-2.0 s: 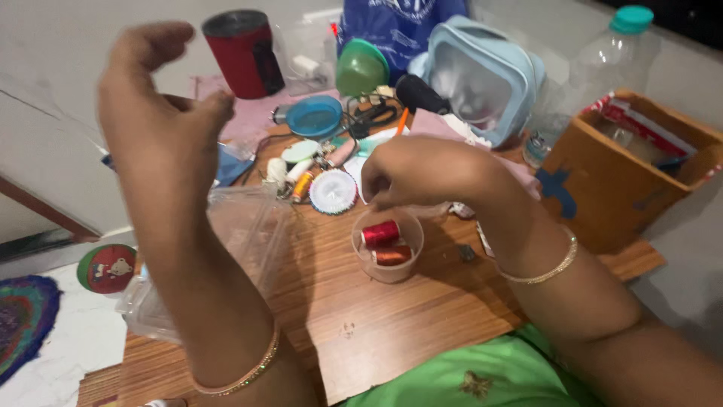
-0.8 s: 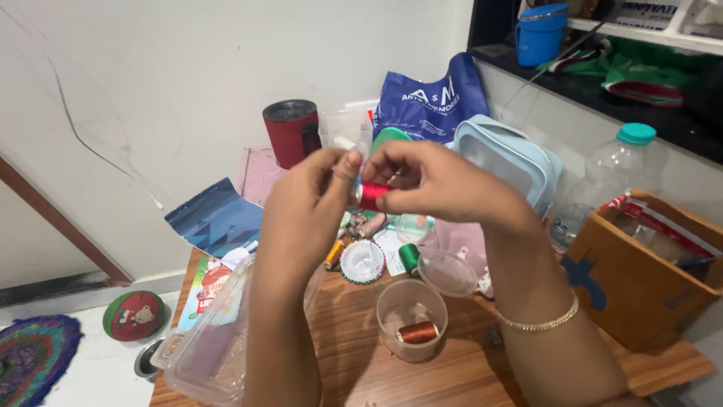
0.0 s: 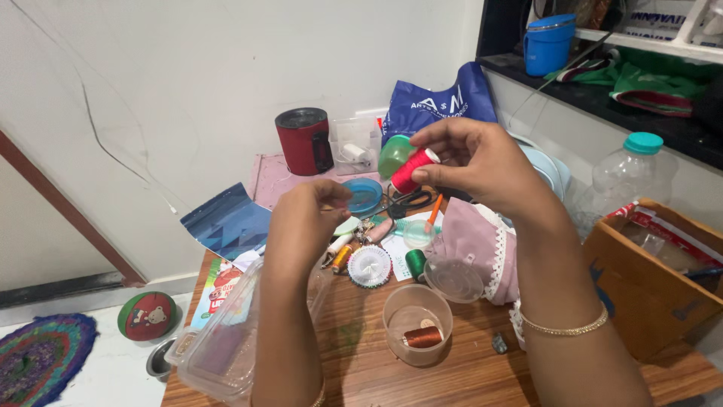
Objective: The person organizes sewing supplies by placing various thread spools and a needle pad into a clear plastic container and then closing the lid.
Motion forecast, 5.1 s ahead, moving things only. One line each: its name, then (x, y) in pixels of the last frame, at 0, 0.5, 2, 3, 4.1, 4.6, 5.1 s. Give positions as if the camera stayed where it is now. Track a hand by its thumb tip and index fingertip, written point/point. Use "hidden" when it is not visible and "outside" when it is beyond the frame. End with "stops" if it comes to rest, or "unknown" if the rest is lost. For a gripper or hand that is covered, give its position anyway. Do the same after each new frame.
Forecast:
red thread spool: (415, 171) (392, 175) (368, 169) (372, 173) (369, 157) (357, 156) (346, 153)
left hand: (347, 214)/(344, 191) (379, 175)/(374, 159) (365, 166)/(352, 157) (370, 182)/(357, 153) (369, 172)/(343, 151) (365, 163)/(366, 133) (351, 159)/(345, 136)
right hand: (417, 175)/(413, 145) (397, 185)/(391, 151) (387, 184)/(374, 186) (419, 143)/(400, 133) (397, 160)/(386, 151) (402, 168)/(398, 154) (396, 174)/(390, 162)

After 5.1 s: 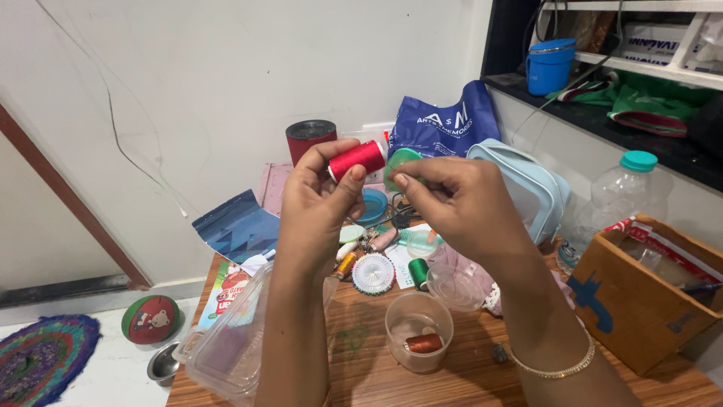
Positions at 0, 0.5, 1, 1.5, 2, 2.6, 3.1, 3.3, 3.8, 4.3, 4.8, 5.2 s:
red thread spool: (356, 162) (340, 161) (356, 164) (371, 178) (382, 192) (383, 203) (362, 173) (376, 191) (380, 220) (383, 232) (384, 237) (373, 229)
left hand: (360, 167)/(354, 146) (313, 153)/(338, 151) (353, 166)/(347, 148) (377, 185)/(363, 160) (386, 193)/(378, 180) (385, 199)/(376, 188) (369, 174)/(355, 161) (383, 190)/(367, 182) (377, 218)/(371, 215) (377, 229)/(374, 226) (373, 228)/(381, 229) (360, 223)/(372, 223)
right hand: (400, 182)/(395, 171) (415, 172)/(409, 165) (398, 189)/(395, 182) (412, 187)/(410, 178) (418, 172)/(418, 161) (410, 173)/(408, 168) (398, 190)/(399, 194) (398, 190)/(402, 192) (397, 209)/(394, 219) (407, 208)/(401, 213) (407, 207)/(397, 201) (388, 200)/(375, 204)

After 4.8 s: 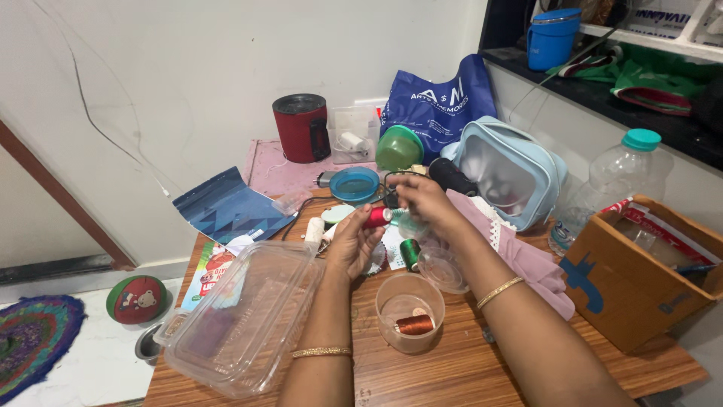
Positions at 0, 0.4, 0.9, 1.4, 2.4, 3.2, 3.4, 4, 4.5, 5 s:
red thread spool: (376, 217) (365, 209) (356, 209) (357, 213) (376, 218) (348, 206) (348, 207) (361, 210) (377, 220) (367, 215)
left hand: (365, 207)/(373, 208) (351, 202)/(364, 202) (341, 201)/(358, 207) (344, 200)/(360, 209) (370, 209)/(367, 212) (336, 200)/(336, 204) (336, 202)/(335, 205) (353, 202)/(348, 203) (371, 211)/(368, 212) (357, 204)/(359, 205)
right hand: (401, 186)/(390, 179) (381, 178)/(367, 182) (371, 199)/(370, 205) (370, 200)/(373, 201) (375, 189)/(376, 191) (381, 203)/(384, 204) (372, 206)/(377, 209) (381, 187)/(382, 194) (376, 191)/(375, 195) (387, 183)/(385, 187)

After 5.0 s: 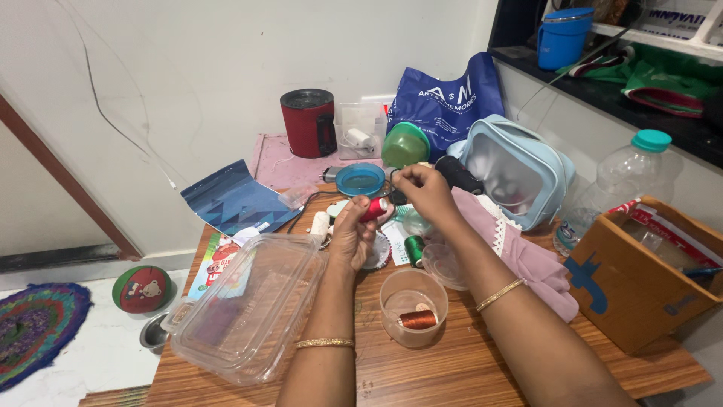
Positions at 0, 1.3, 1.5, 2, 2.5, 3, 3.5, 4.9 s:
red thread spool: (374, 209) (353, 201) (352, 200) (372, 203) (372, 202) (372, 201) (372, 202) (376, 206)
left hand: (364, 198)/(366, 199) (340, 195)/(342, 198) (339, 195)/(343, 196) (371, 205)/(363, 196) (365, 201)/(361, 188) (363, 205)/(358, 190) (357, 203)/(358, 197) (374, 205)/(376, 194)
right hand: (395, 178)/(393, 182) (380, 196)/(383, 197) (379, 197)/(383, 199) (394, 168)/(370, 179) (384, 194)/(380, 195) (401, 176)/(400, 187) (387, 194)/(388, 195) (394, 222)/(391, 216)

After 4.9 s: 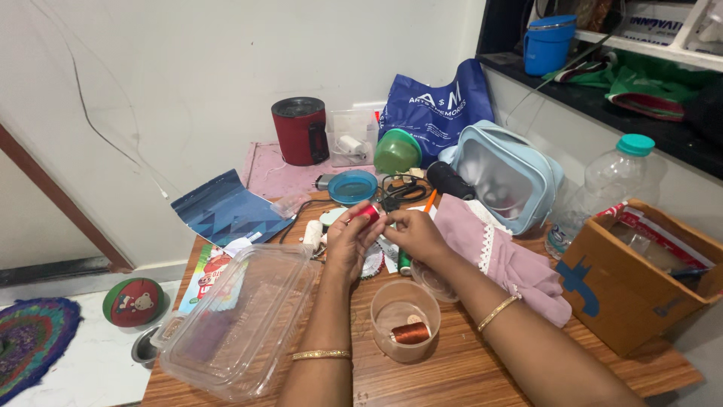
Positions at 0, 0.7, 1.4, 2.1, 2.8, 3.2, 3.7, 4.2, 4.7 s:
red thread spool: (367, 215) (366, 215) (373, 222) (372, 216) (370, 223) (378, 224) (368, 220) (373, 229) (369, 228)
left hand: (365, 214)/(367, 203) (373, 217)/(368, 203) (380, 223)/(380, 214) (367, 213)/(368, 205) (382, 223)/(374, 213) (376, 221)/(373, 216) (362, 213)/(360, 208) (371, 225)/(369, 220) (365, 223)/(365, 217)
right hand: (386, 231)/(383, 225) (387, 221)/(386, 214) (389, 212)/(389, 205) (388, 219)/(387, 212) (385, 218)/(383, 212) (389, 215)/(390, 210) (383, 226)/(384, 220) (384, 222)/(383, 216) (387, 228)/(388, 225)

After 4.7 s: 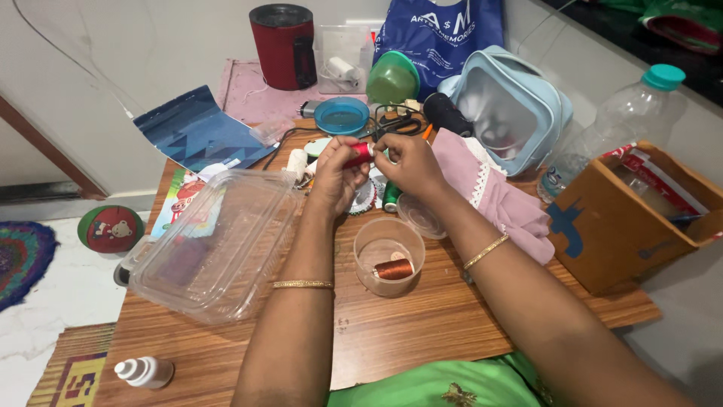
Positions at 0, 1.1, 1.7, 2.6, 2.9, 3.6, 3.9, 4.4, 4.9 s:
red thread spool: (357, 154) (349, 148) (352, 145) (349, 145) (356, 150) (348, 140) (351, 144) stops
left hand: (353, 148)/(354, 141) (358, 147)/(337, 126) (351, 143)/(343, 128) (359, 146)/(341, 131) (363, 149)/(352, 133) (350, 139)/(341, 127) (356, 143)/(345, 130) (361, 148)/(358, 135) (350, 144)/(349, 132)
right hand: (377, 155)/(379, 152) (369, 159)/(370, 156) (369, 157)/(369, 148) (368, 149)/(374, 145) (373, 141)/(377, 136) (368, 153)/(373, 150) (371, 145)/(372, 140) (373, 139)/(377, 136) (375, 140)/(377, 139)

